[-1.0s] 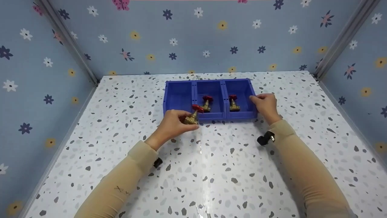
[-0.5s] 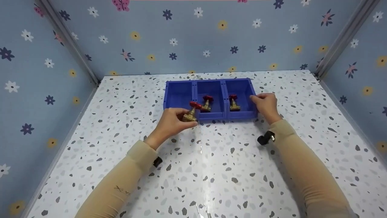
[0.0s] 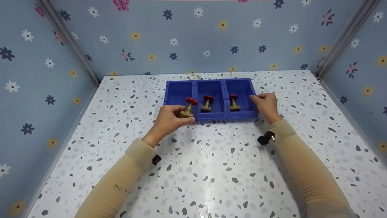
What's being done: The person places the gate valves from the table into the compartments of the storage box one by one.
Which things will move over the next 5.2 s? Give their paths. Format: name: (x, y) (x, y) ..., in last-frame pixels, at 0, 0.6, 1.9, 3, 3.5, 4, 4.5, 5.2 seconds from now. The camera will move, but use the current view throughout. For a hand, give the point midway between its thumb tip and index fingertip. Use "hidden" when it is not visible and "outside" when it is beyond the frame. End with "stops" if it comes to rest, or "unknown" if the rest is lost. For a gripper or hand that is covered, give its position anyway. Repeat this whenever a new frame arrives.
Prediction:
brass gate valve with red handwheel: (189, 108) (185, 104) (182, 94) (181, 95) (181, 95) (181, 96) stops
left hand: (187, 112) (183, 107) (181, 96) stops

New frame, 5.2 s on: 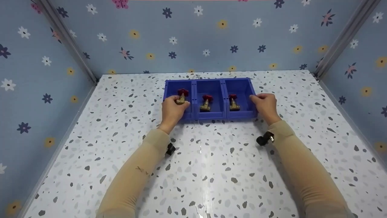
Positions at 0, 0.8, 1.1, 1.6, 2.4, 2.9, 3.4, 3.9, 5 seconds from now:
left hand: (180, 97) (181, 99) (182, 100) (181, 104) (179, 104) (180, 101) (178, 103) (180, 101) (177, 95)

